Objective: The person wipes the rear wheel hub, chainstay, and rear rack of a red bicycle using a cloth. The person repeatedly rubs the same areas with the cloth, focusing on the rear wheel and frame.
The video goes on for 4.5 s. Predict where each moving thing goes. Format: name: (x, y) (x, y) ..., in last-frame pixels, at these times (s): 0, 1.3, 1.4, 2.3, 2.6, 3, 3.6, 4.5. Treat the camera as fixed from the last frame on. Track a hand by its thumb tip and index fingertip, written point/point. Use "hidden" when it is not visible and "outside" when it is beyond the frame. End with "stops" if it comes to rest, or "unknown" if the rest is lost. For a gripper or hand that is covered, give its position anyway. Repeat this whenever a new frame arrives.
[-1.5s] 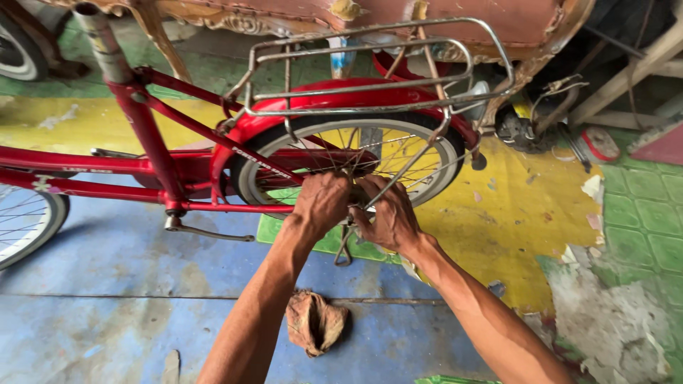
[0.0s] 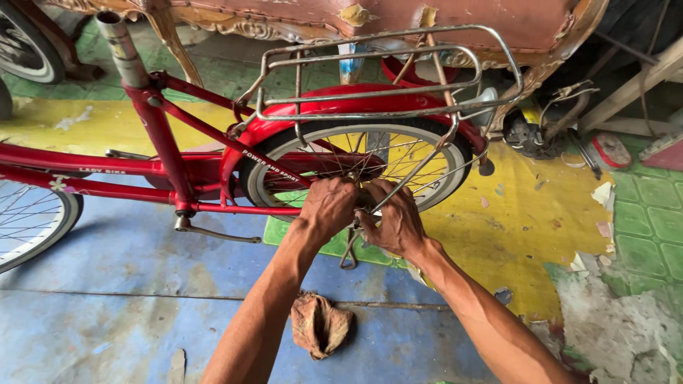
small reddish-brown sandpaper piece: (364, 198) (364, 200) (364, 200) (363, 199) (363, 198) (363, 197) (362, 198) (362, 311)
left hand: (343, 202)/(345, 199) (345, 202)/(347, 200) (345, 201)/(348, 197) (345, 200)/(348, 195) (342, 201)/(345, 198) (345, 199)/(345, 197) (342, 200)/(347, 197) (366, 322)/(372, 318)
right hand: (360, 213)/(363, 184) (361, 215)/(364, 187) (361, 215)/(364, 185) (362, 214)/(364, 185) (361, 214)/(365, 185) (362, 214)/(363, 187) (360, 214)/(362, 186) (377, 326)/(365, 301)

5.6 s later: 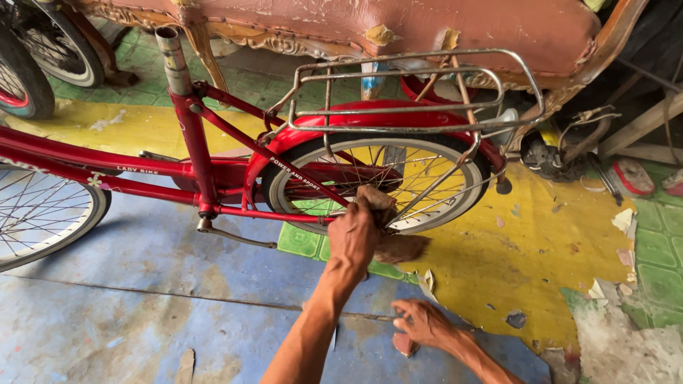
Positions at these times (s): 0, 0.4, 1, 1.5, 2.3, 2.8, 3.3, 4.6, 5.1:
brown cloth rag: (386, 222) (382, 238) (361, 294) (340, 344) stops
small reddish-brown sandpaper piece: (404, 343) (404, 343) hidden hidden (388, 199) (385, 206) stops
left hand: (368, 217)/(359, 198) (372, 225)/(365, 207) (360, 302)/(365, 293) (353, 296)/(351, 297) (372, 213)/(358, 210) (378, 213)/(357, 200) stops
right hand: (395, 323)/(392, 303) (399, 319)/(396, 303) (391, 332)/(390, 309) (390, 317)/(390, 319) (391, 206)/(398, 198) (387, 204)/(396, 201) (390, 204)/(396, 200) stops

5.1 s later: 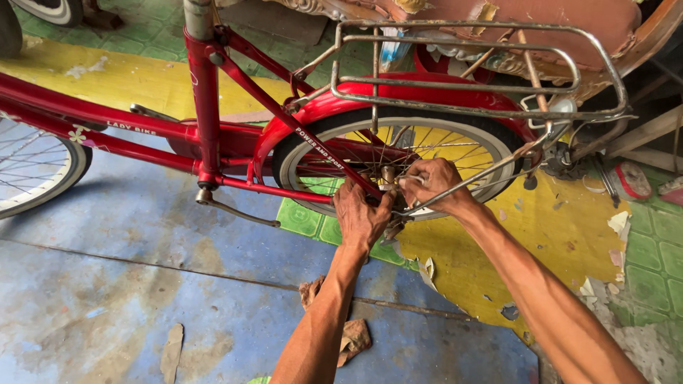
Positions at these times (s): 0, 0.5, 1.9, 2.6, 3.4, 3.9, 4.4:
left hand: (392, 195)/(370, 182) (391, 195)/(370, 187) (391, 193)/(372, 183) (390, 194)/(371, 185) (391, 193)/(372, 186) (388, 193)/(372, 186) (526, 355)/(523, 335)

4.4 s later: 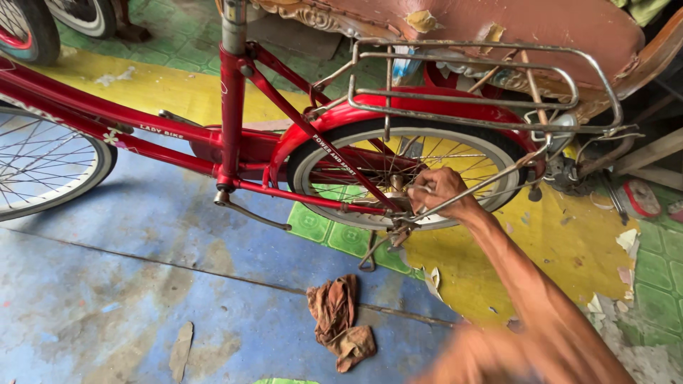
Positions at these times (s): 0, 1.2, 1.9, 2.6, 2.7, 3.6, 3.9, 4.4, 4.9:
small reddish-brown sandpaper piece: (410, 194) (407, 196) (402, 202) (403, 202) (403, 202) (404, 201) (404, 202) (436, 243) (395, 210)
left hand: (533, 358)/(531, 340) (493, 318)/(498, 318) (386, 195)/(377, 199) (388, 195)/(376, 202) (387, 195)/(376, 203) (384, 194)/(366, 194) (382, 196)/(366, 197) (372, 197)/(357, 202) (376, 204)/(356, 222)
right hand: (412, 193)/(420, 196) (409, 190)/(415, 195) (407, 196)/(412, 199) (412, 193)/(417, 198) (413, 194)/(417, 197) (412, 195)/(420, 198) (416, 197)/(428, 202) (437, 228)/(434, 229) (393, 207)/(393, 204)

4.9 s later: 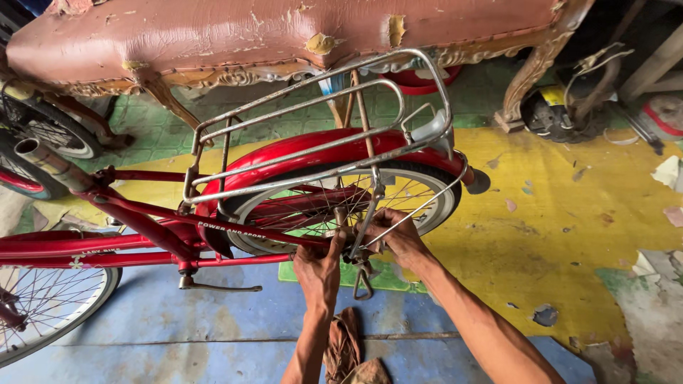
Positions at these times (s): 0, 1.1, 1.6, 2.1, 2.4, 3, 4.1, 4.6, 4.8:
left hand: (340, 233)/(330, 255) (341, 238)/(328, 242) (343, 239)/(327, 241) (350, 237)/(337, 246) stops
right hand: (363, 228)/(366, 223) (359, 237)/(359, 234) (366, 232)/(385, 240) (377, 232)/(394, 237) (375, 230)/(392, 240) (379, 226)/(397, 237) (384, 224)/(402, 237) (380, 223)/(392, 232) (375, 225)/(393, 236)

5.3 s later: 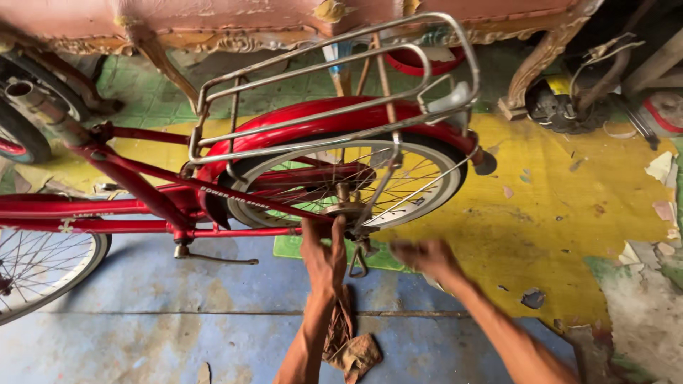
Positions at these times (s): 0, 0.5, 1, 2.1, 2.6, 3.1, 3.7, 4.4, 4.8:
brown cloth rag: (348, 339) (341, 326) (366, 319) (377, 221) (377, 224) (404, 223) (399, 250) (428, 221) (399, 219)
small reddish-brown sandpaper piece: (401, 252) (412, 302) stops
left hand: (340, 220)/(326, 221) (343, 325)/(318, 300) (369, 297)/(374, 301) (344, 236)/(337, 204) (340, 238)/(335, 201) (333, 224)/(338, 208) (323, 238)/(357, 193) (329, 234)/(361, 198) (298, 241)/(312, 204)
right hand: (396, 250)/(409, 261) (384, 338)/(383, 309) (376, 317)/(363, 288) (387, 204)/(389, 201) (389, 203)/(394, 208) (413, 206)/(406, 204) (392, 218)/(395, 208) (449, 192)/(445, 183) (408, 196)/(402, 197)

